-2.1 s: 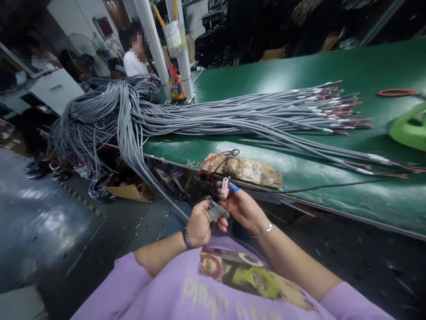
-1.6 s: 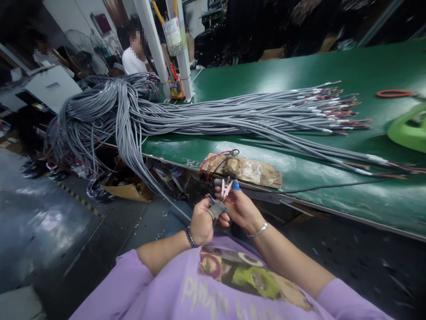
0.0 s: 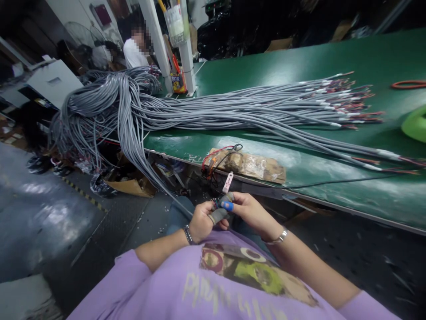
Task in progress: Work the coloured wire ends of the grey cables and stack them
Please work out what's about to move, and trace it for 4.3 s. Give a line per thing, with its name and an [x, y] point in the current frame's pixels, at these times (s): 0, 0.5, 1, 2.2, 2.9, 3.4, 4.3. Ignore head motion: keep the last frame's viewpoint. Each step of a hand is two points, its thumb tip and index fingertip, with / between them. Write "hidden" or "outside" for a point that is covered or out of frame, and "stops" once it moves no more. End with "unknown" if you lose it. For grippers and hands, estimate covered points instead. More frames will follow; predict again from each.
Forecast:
bunch of grey cables: [180, 206] [180, 204] [183, 203] [178, 198] [180, 200] [180, 201] [176, 200]
left hand: [228, 207]/[225, 214] [223, 201]/[221, 208] [231, 195]/[226, 203] [219, 194]/[216, 196] [221, 197]/[224, 202] [221, 199]/[221, 204] [216, 197]/[209, 204]
right hand: [221, 204]/[224, 209] [234, 185]/[226, 194] [233, 176]/[219, 185] [233, 180]/[228, 188] [232, 173]/[225, 181] [230, 174]/[226, 181] [227, 195]/[223, 197]

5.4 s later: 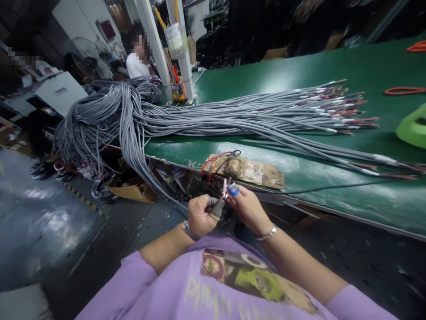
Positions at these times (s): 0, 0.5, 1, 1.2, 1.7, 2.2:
left hand: [221, 204]/[217, 208] [224, 201]/[215, 208] [226, 212]/[215, 214] [228, 215]/[216, 217] [225, 213]/[216, 218] [227, 205]/[219, 213]
right hand: [228, 184]/[226, 195] [230, 179]/[223, 185] [219, 208]/[216, 206] [217, 208]/[217, 209] [220, 206]/[221, 210] [228, 178]/[221, 185]

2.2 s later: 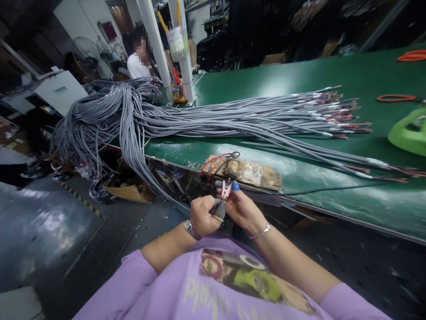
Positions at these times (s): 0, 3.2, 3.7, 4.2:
bunch of grey cables: [300, 149] hidden hidden [207, 145]
left hand: [226, 205]/[218, 214] [154, 153]/[159, 147] [173, 150]/[175, 134] [203, 153]/[201, 146]

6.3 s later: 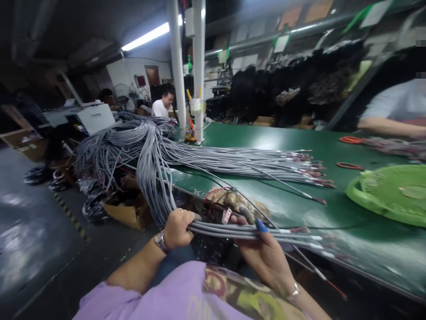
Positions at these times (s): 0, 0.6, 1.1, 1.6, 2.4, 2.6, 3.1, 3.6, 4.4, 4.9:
bunch of grey cables: [216, 230] [239, 248] [246, 242] [214, 276] [202, 271] [199, 272] [204, 261] [200, 260] [209, 262] [213, 267]
left hand: [191, 228]/[199, 224] [252, 214]/[260, 210] [251, 223]/[250, 217] [204, 292]/[209, 264] [204, 289]/[206, 260] [202, 289]/[197, 278] [213, 287]/[201, 282] [206, 270]/[192, 275] [210, 269]/[204, 279] [217, 281]/[214, 282]
right hand: [251, 219]/[242, 218] [243, 248]/[239, 244] unknown

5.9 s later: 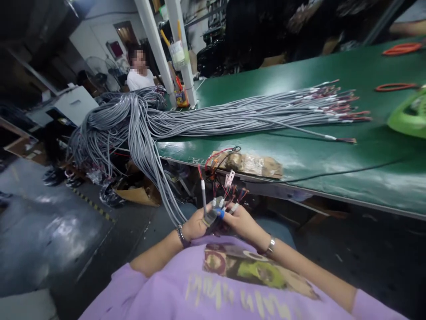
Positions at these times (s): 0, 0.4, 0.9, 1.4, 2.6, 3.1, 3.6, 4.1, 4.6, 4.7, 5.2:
bunch of grey cables: [210, 216] [209, 212] [204, 205] [211, 211] [208, 209] [202, 206] [206, 208] [204, 208] stops
left hand: [217, 212]/[227, 208] [221, 217]/[217, 228] [217, 204]/[224, 206] [225, 214]/[218, 220] [228, 214]/[219, 216] [218, 202]/[213, 211] [225, 209]/[218, 215] [222, 208]/[215, 216] [223, 207]/[215, 214] stops
right hand: [211, 209]/[213, 215] [215, 211]/[217, 210] [212, 221]/[213, 224] [221, 208]/[225, 209] [216, 211]/[222, 208] [219, 213]/[221, 216] [217, 205]/[222, 207] [234, 192]/[233, 196] [223, 204]/[227, 209] [223, 205]/[227, 210] [221, 201]/[223, 206]

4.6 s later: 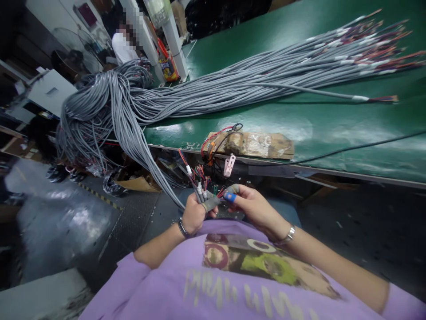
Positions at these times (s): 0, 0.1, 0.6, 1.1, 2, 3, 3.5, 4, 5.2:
bunch of grey cables: [203, 197] [203, 197] [203, 195] [200, 193] [211, 181] stops
left hand: [222, 196]/[215, 203] [222, 196]/[214, 203] [221, 194]/[213, 200] [221, 193]/[212, 201] [227, 184]/[222, 187] [229, 187]/[221, 194] stops
right hand: [222, 194]/[227, 196] [222, 195]/[227, 198] [220, 191]/[222, 194] [233, 182]/[239, 188] [231, 159]/[222, 166] [231, 161]/[226, 170] [229, 158]/[219, 171] [232, 157]/[219, 169] [227, 154]/[223, 166]

